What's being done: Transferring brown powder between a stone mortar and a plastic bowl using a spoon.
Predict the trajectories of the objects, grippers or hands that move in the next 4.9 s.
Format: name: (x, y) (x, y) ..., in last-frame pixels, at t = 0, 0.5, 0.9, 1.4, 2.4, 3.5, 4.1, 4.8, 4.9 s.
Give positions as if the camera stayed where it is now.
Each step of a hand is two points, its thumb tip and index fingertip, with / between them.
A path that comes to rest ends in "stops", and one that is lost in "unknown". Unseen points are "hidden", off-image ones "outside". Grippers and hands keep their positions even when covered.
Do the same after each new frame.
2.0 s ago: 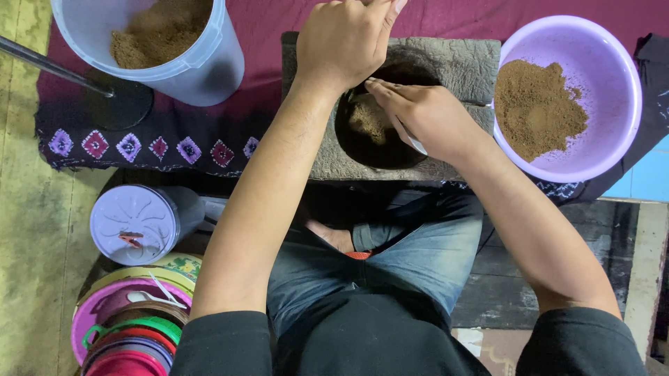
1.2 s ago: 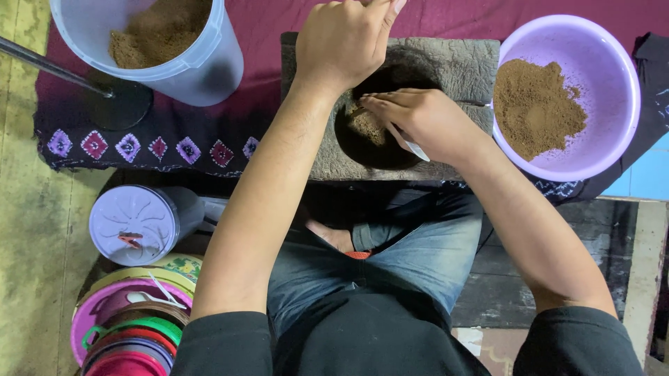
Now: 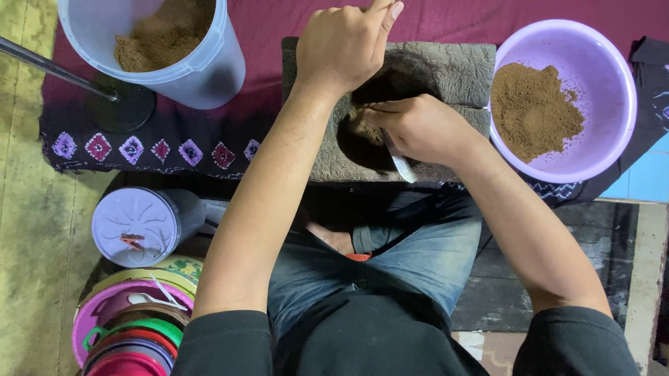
metal spoon: (396, 157) (401, 142) (400, 158) (391, 159) (381, 145) (376, 159) (384, 136) (422, 122) (426, 123)
thin metal utensil: hidden hidden hidden hidden hidden hidden (403, 5) (400, 18) (402, 18)
left hand: (396, 10)/outside (396, 9)/outside (395, 11)/outside (394, 10)/outside (394, 10)/outside (394, 12)/outside (394, 16)/outside (391, 25)/(386, 23) (391, 25)/(386, 20)
right hand: (389, 122)/(363, 115) (402, 115)/(369, 95) (383, 133)/(365, 129) (386, 120)/(368, 122) (398, 129)/(387, 126) (401, 143)/(407, 138) (403, 128)/(393, 124) (405, 127)/(412, 110) (417, 134)/(425, 116)

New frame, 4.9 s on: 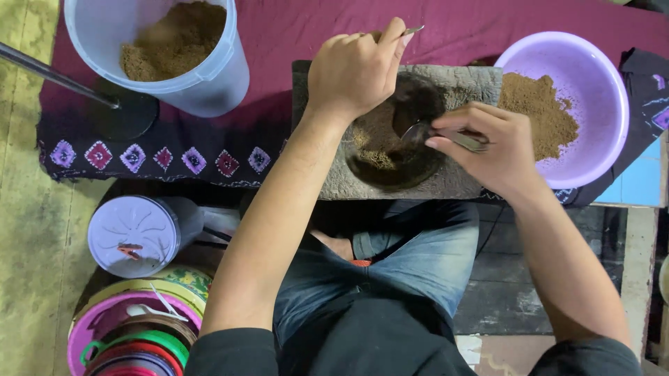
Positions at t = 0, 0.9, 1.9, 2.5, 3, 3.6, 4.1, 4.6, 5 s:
metal spoon: (435, 133) (410, 133) (406, 162) (595, 92) (538, 128) (551, 120) (597, 102) (405, 107) (393, 139)
thin metal utensil: (412, 31) (410, 30) (409, 29) (406, 26) (396, 24) (399, 25) (406, 25) stops
right hand: (426, 144)/(435, 126) (442, 156)/(434, 139) (428, 159)/(432, 158) (623, 102)/(634, 102) (566, 136)/(545, 131) (568, 130)/(565, 127) (619, 118)/(613, 118) (434, 119)/(435, 113) (445, 139)/(410, 128)

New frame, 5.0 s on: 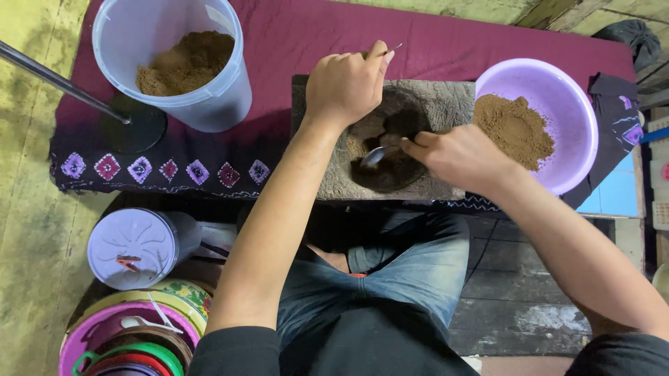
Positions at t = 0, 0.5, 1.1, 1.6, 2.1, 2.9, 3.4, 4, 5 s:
metal spoon: (385, 150) (384, 150) (402, 129) (407, 129) (411, 148) (390, 163) (390, 171) (563, 107) (526, 128)
thin metal utensil: (394, 49) (394, 51) (393, 53) (393, 53) (393, 54) (392, 53) (393, 52) (389, 51) (377, 49)
left hand: (386, 56)/(378, 57) (387, 57)/(378, 58) (385, 60)/(379, 57) (385, 60)/(378, 63) (386, 63)/(380, 60) (386, 60)/(380, 60) (388, 58)/(380, 59) (392, 55)/(379, 63) (382, 51)/(367, 64)
right hand: (432, 150)/(400, 140) (426, 152)/(398, 136) (428, 141)/(421, 121) (433, 143)/(420, 120) (429, 154)/(436, 154) (411, 169)/(412, 172) (402, 172)/(399, 169) (577, 116)/(585, 113) (538, 136)/(530, 149)

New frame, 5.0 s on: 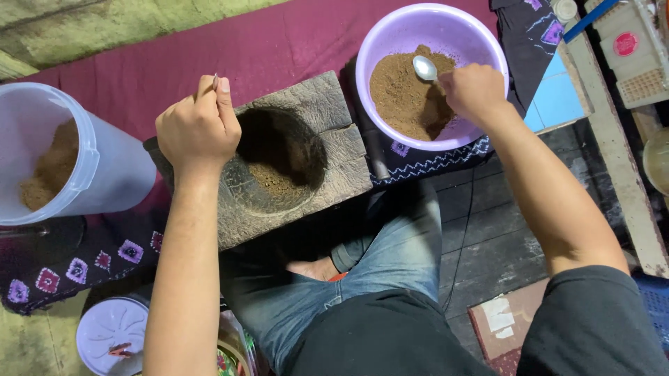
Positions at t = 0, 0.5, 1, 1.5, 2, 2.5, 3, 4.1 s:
metal spoon: (434, 77) (445, 73) (437, 97) (454, 96) (439, 106) (429, 113) (436, 105) (429, 89)
right hand: (448, 81)/(447, 95) (456, 85)/(460, 97) (448, 97)/(443, 105) (465, 104)/(468, 104) (446, 118)/(443, 118) (439, 122)/(439, 120) (446, 114)/(448, 113) (440, 96)/(434, 105)

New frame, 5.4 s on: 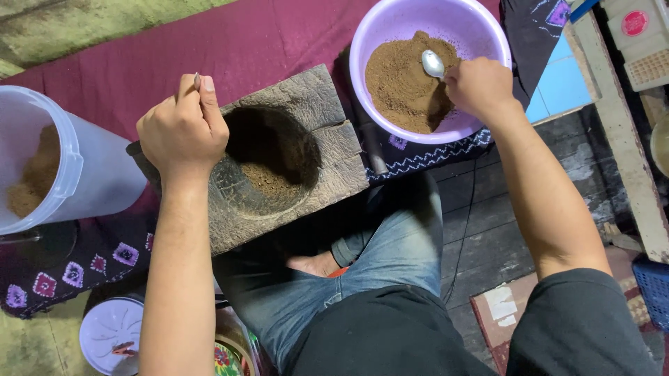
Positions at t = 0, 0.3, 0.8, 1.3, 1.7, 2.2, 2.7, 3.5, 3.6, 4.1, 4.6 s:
metal spoon: (439, 72) (426, 69) (422, 73) (384, 88) (264, 139) (273, 166) (272, 166) (280, 131) (285, 138) (262, 146) (266, 142)
thin metal utensil: (197, 80) (197, 81) (199, 80) (202, 77) (203, 79) (208, 73) stops
left hand: (200, 81)/(201, 97) (201, 81)/(200, 89) (202, 82)/(202, 96) (201, 83)/(205, 95) (196, 88)/(207, 92) (201, 86)/(203, 83) (202, 84)/(203, 81) (201, 83)/(204, 84) stops
right hand: (451, 75)/(463, 89) (440, 70)/(444, 87) (436, 74)/(439, 88) (405, 95)/(396, 91) (305, 144)/(299, 141) (308, 143)/(277, 144) (311, 147)/(270, 149) (306, 135)/(288, 118) (319, 139)/(298, 129) (289, 150)/(279, 135) (296, 133)/(275, 123)

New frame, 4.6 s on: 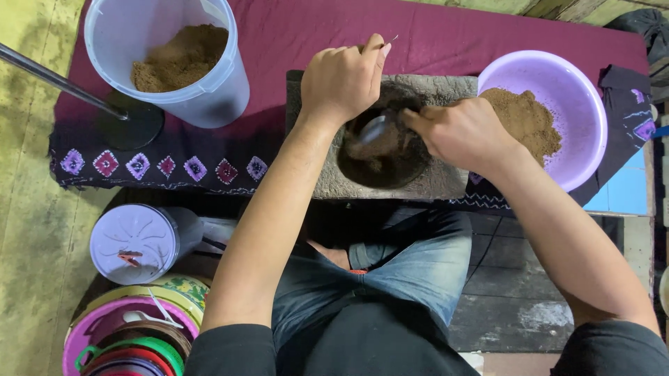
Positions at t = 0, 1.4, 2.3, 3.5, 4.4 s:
metal spoon: (387, 122) (408, 140) (407, 144) (385, 170) (562, 105)
right hand: (422, 125)/(403, 109) (427, 144)/(426, 141) (428, 143)/(432, 149) (407, 172)/(409, 181) (574, 110)/(573, 111)

